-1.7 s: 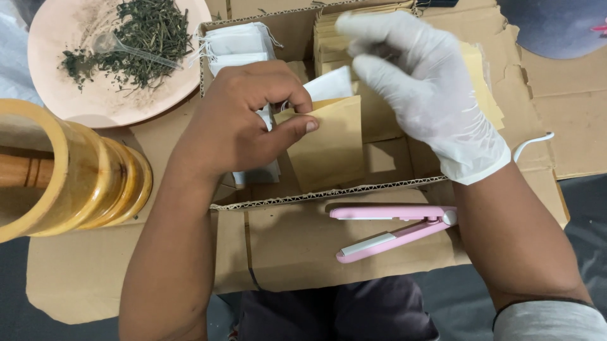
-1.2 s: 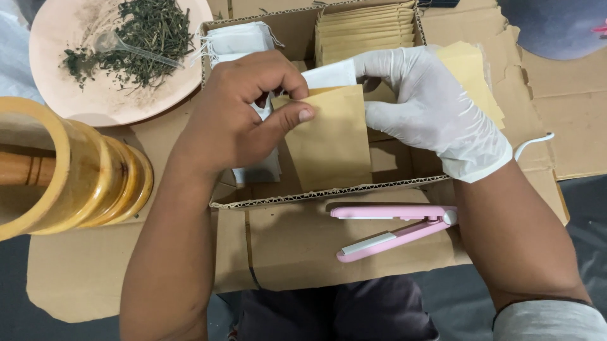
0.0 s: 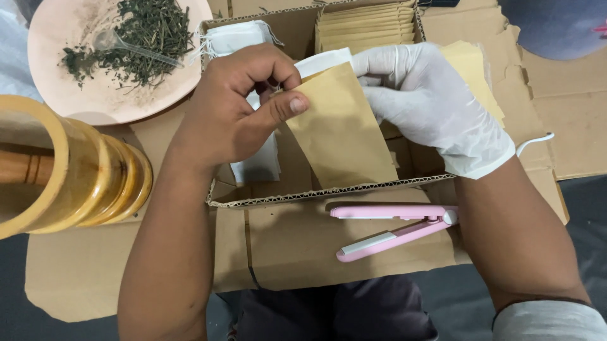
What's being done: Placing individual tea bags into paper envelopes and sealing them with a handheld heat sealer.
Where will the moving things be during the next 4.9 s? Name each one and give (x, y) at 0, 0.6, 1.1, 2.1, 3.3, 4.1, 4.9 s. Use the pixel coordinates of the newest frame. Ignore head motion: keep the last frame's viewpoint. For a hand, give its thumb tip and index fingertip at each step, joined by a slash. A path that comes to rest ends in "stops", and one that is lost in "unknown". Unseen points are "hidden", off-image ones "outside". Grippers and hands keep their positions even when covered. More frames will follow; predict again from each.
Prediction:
tan paper envelope: (340, 128) (316, 121) (320, 139) (328, 151) (320, 151) (316, 146) (318, 145)
white drawstring tea bag: (324, 64) (374, 33) (341, 50) (332, 63) (326, 73) stops
left hand: (307, 95)/(291, 103) (305, 90)/(292, 99) (317, 114)/(315, 112) (313, 125)/(312, 119) (320, 118)/(311, 119) (318, 103)/(313, 105) (321, 100)/(313, 102)
right hand: (343, 91)/(326, 85) (389, 35)/(395, 27) (355, 59)/(358, 32) (347, 83)/(347, 44) (333, 106)/(337, 50) (334, 120)/(336, 28) (337, 109)/(341, 27)

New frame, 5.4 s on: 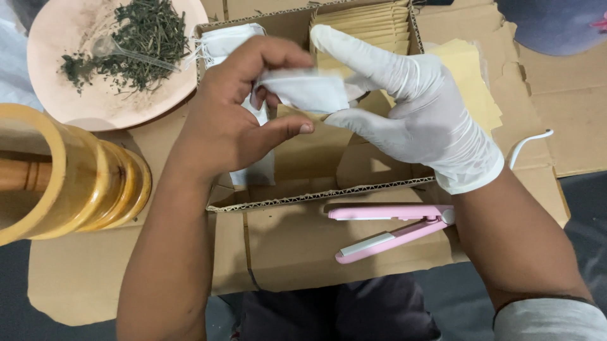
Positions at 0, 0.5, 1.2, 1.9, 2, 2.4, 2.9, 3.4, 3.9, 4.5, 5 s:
tan paper envelope: (311, 149) (310, 146) (319, 138) (319, 135) (321, 128) (322, 130) (323, 131) (331, 146) (315, 113) (326, 111) (307, 131)
white drawstring tea bag: (308, 92) (305, 91) (293, 94) (292, 95) (289, 82) (290, 84) (280, 80) (294, 100) (314, 41) (335, 95) (365, 111)
left hand: (317, 124)/(306, 69) (320, 130)/(305, 102) (317, 122)/(310, 98) (312, 113)/(305, 93) (307, 97)/(305, 83) (306, 97)/(296, 83) (305, 111)/(278, 39) (302, 129)/(317, 63) (313, 121)/(277, 42) (307, 126)/(296, 100) (305, 188)/(336, 82)
right hand: (327, 118)/(329, 37) (327, 113)/(324, 35) (331, 107)/(335, 27) (331, 104)/(330, 46) (332, 110)/(329, 51) (334, 111)/(332, 39) (333, 106)/(334, 49) (331, 115)/(325, 57) (343, 81)/(338, 57) (325, 115)/(339, 93) (349, 118)/(346, 113)

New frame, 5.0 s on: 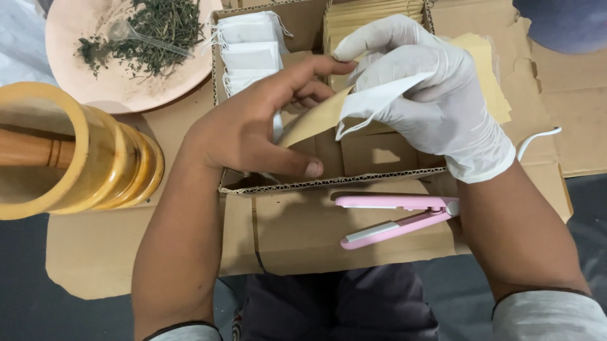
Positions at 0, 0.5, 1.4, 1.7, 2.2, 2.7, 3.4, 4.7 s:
tan paper envelope: (321, 117) (319, 111) (308, 127) (311, 127) (319, 120) (320, 115) (315, 108) (325, 106)
white drawstring tea bag: (377, 99) (371, 90) (354, 118) (354, 104) (361, 87) (358, 79) (361, 75) (339, 72)
left hand: (317, 170)/(350, 70) (323, 155)/(348, 57) (314, 169)/(341, 80) (320, 168)/(347, 78) (320, 163)/(354, 84) (320, 162)/(342, 137) (323, 141)/(342, 122) (327, 107)/(317, 91)
right hand: (362, 104)/(358, 100) (352, 92)/(353, 90) (335, 141)/(326, 126) (336, 125)/(323, 113) (342, 116)/(330, 65) (345, 130)/(339, 84) (344, 123)/(346, 82) (354, 87)/(342, 85)

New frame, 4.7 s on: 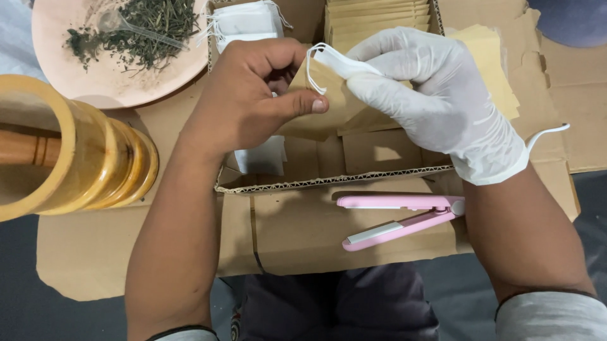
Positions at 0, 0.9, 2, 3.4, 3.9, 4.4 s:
tan paper envelope: (327, 102) (335, 131) (350, 124) (365, 111) (364, 109) (357, 106)
white drawstring tea bag: (343, 65) (333, 83) (341, 68) (341, 66) (337, 53) (333, 52)
left hand: (330, 103)/(319, 86) (332, 106)/(332, 52) (318, 77)/(307, 93) (328, 81)/(317, 67) (335, 92)/(318, 68) (323, 80)/(312, 69)
right hand: (359, 82)/(346, 79) (354, 83)/(357, 103) (349, 105)/(349, 11) (357, 55)/(362, 51) (370, 41)/(377, 26) (359, 53)/(376, 25)

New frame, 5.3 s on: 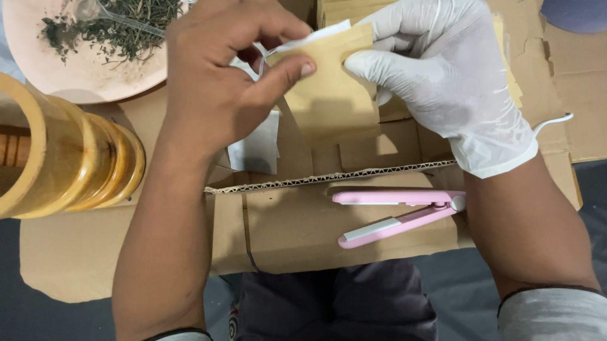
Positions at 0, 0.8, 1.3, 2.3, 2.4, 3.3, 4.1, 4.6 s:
tan paper envelope: (329, 87) (321, 79) (323, 63) (323, 58) (325, 70) (324, 66) (329, 70) (331, 77)
left hand: (313, 53)/(303, 50) (319, 73)/(307, 47) (318, 84)/(311, 39) (303, 108)/(328, 39) (297, 107)/(313, 75) (316, 115)/(331, 71) (310, 121)/(333, 65) (316, 119)/(340, 68)
right hand: (346, 59)/(347, 44) (349, 56)/(345, 37) (357, 52)/(352, 27) (352, 76)/(361, 33) (347, 93)/(368, 66) (340, 91)/(366, 78) (335, 100)/(334, 78) (333, 108)/(331, 92)

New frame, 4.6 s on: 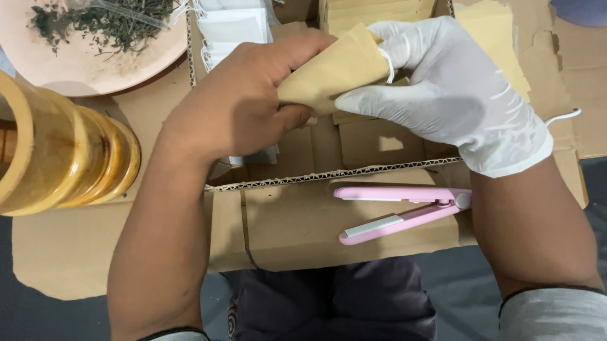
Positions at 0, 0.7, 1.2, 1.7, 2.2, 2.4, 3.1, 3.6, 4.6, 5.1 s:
tan paper envelope: (334, 70) (342, 65) (341, 65) (335, 68) (322, 60) (327, 83) (327, 98) (323, 85) (324, 89) (328, 82)
left hand: (318, 114)/(344, 61) (297, 125)/(330, 44) (311, 134)/(331, 47) (331, 118)/(329, 62) (313, 105)/(313, 61) (325, 90)/(319, 23) (324, 95)/(314, 66) (331, 84)/(312, 50) (318, 62)/(309, 67) (318, 66)/(303, 50)
right hand: (336, 102)/(333, 85) (361, 82)/(344, 57) (356, 78)/(359, 78) (344, 83)/(332, 77) (351, 41)/(365, 35) (344, 59)/(357, 51) (343, 74)/(350, 38) (349, 50)/(360, 32) (353, 44)/(355, 41) (359, 40)/(358, 42)

